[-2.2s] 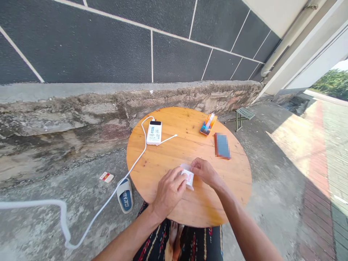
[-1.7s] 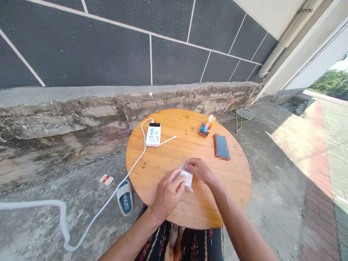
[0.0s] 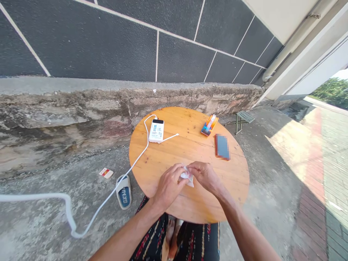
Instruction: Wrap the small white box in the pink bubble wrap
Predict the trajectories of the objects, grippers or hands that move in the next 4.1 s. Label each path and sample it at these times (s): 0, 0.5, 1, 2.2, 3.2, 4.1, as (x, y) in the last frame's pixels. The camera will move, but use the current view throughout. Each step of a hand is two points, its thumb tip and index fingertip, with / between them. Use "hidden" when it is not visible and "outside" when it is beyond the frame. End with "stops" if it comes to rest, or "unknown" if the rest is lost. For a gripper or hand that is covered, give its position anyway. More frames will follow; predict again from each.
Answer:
small white box: (186, 176) (187, 174) (187, 176) (190, 169) (191, 167) (191, 167)
pink bubble wrap: (187, 177) (187, 175) (186, 176) (190, 170) (190, 167) (190, 167)
left hand: (184, 178)/(188, 173) (185, 178)/(187, 168) (180, 184)/(182, 160) (183, 175)/(185, 160) outside/(121, 260) (179, 183)/(181, 168)
right hand: (190, 169)/(185, 172) (196, 182)/(187, 178) (188, 188)/(198, 162) (195, 178)/(201, 165) (202, 178)/(205, 165) (200, 179)/(202, 166)

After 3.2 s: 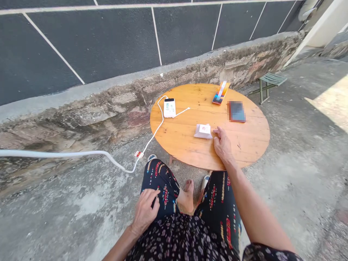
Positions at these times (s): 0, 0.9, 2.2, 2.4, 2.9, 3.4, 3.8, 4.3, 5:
left hand: (156, 198)/(161, 193) (193, 141)/(193, 130) (199, 135)/(198, 122) (199, 137)/(197, 122) (198, 133)/(199, 128) (198, 132)/(199, 128) (198, 135)/(199, 131) (198, 138)/(200, 125) (202, 139)/(202, 128)
right hand: (215, 138)/(217, 127) (213, 139)/(213, 127) (205, 136)/(208, 122) (206, 136)/(209, 121) (206, 127)/(204, 128) (205, 124)/(203, 127) (208, 118)/(206, 121) (214, 108)/(213, 112) (212, 106)/(209, 108)

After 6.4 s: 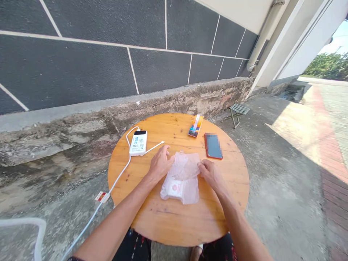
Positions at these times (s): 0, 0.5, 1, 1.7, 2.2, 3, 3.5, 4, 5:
small white box: (175, 189) (175, 189) (175, 189) (175, 189) (175, 189) (176, 187) (219, 183) stops
pink bubble wrap: (182, 178) (180, 175) (170, 174) (174, 180) (174, 189) (173, 194) (170, 188) (159, 184) (167, 188)
left hand: (173, 157)/(171, 149) (160, 161)/(159, 165) (162, 183)/(171, 168) (173, 228)/(174, 223) (185, 222)/(183, 230) (189, 229)/(193, 222) (182, 219)/(184, 213) (179, 209)/(184, 204) (184, 192)/(188, 188)
right hand: (200, 163)/(201, 170) (202, 163)/(202, 169) (187, 193)/(182, 174) (200, 185)/(207, 193) (203, 183)/(206, 188) (176, 195)/(170, 179) (220, 184)/(218, 172) (172, 184)/(168, 183) (215, 154)/(220, 152)

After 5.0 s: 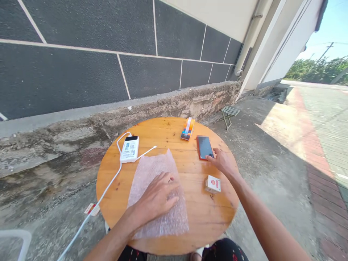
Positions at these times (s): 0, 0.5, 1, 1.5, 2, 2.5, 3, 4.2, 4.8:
pink bubble wrap: (158, 194) (157, 193) (149, 189) stops
smartphone in red case: (205, 148) (203, 145) (204, 149) (177, 161) (181, 162) (183, 164) (184, 165) (208, 152) (206, 152)
left hand: (176, 197)/(180, 192) (182, 190)/(182, 188) (179, 169)/(185, 164) (171, 158)/(180, 156) (173, 159)/(185, 158) (173, 159)/(185, 157) (174, 161)/(183, 157) (180, 168)/(183, 168) (182, 173)/(184, 171)
right hand: (208, 156)/(212, 153) (197, 153)/(209, 148) (202, 150)/(207, 147) (183, 170)/(191, 156) (193, 167)/(190, 156) (191, 171)/(192, 159) (195, 172)/(195, 161) (215, 158)/(215, 159) (211, 159)/(209, 160)

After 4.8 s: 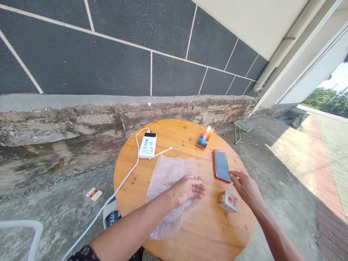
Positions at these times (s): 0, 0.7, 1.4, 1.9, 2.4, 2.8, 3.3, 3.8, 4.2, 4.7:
small white box: (228, 202) (228, 202) (228, 202) (228, 202) (228, 202) (228, 202) (228, 202) (228, 202) (229, 200) (190, 186)
left hand: (202, 183)/(202, 181) (212, 230)/(214, 228) (180, 246)/(186, 207) (177, 224)/(182, 209) (178, 227)/(183, 210) (179, 228)/(183, 209) (180, 226)/(185, 209) (181, 227)/(187, 208) (179, 233)/(185, 217) (178, 234)/(183, 217)
right hand: (231, 175)/(227, 175) (191, 181)/(187, 173) (191, 184)/(192, 171) (190, 186)/(193, 172) (192, 183)/(195, 172) (196, 183)/(196, 175) (197, 199)/(193, 196) (228, 219)/(222, 211) (234, 209)/(229, 191) (195, 195)/(191, 176)

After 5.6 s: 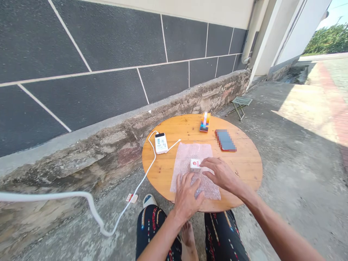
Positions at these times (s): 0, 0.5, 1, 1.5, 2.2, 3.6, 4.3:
pink bubble wrap: (195, 170) (195, 168) (192, 161) (194, 159) (197, 158) (189, 160) (187, 160)
left hand: (203, 193)/(202, 181) (192, 196)/(195, 184) (192, 177)/(195, 178) (191, 163)/(194, 164) (194, 161)/(194, 162) (188, 163)/(188, 160) (182, 169)/(176, 167)
right hand: (205, 171)/(199, 168) (210, 192)/(210, 197) (212, 175)/(209, 177) (210, 167)/(209, 167) (212, 164)/(218, 169) (200, 166)/(199, 169) (199, 165)/(196, 167)

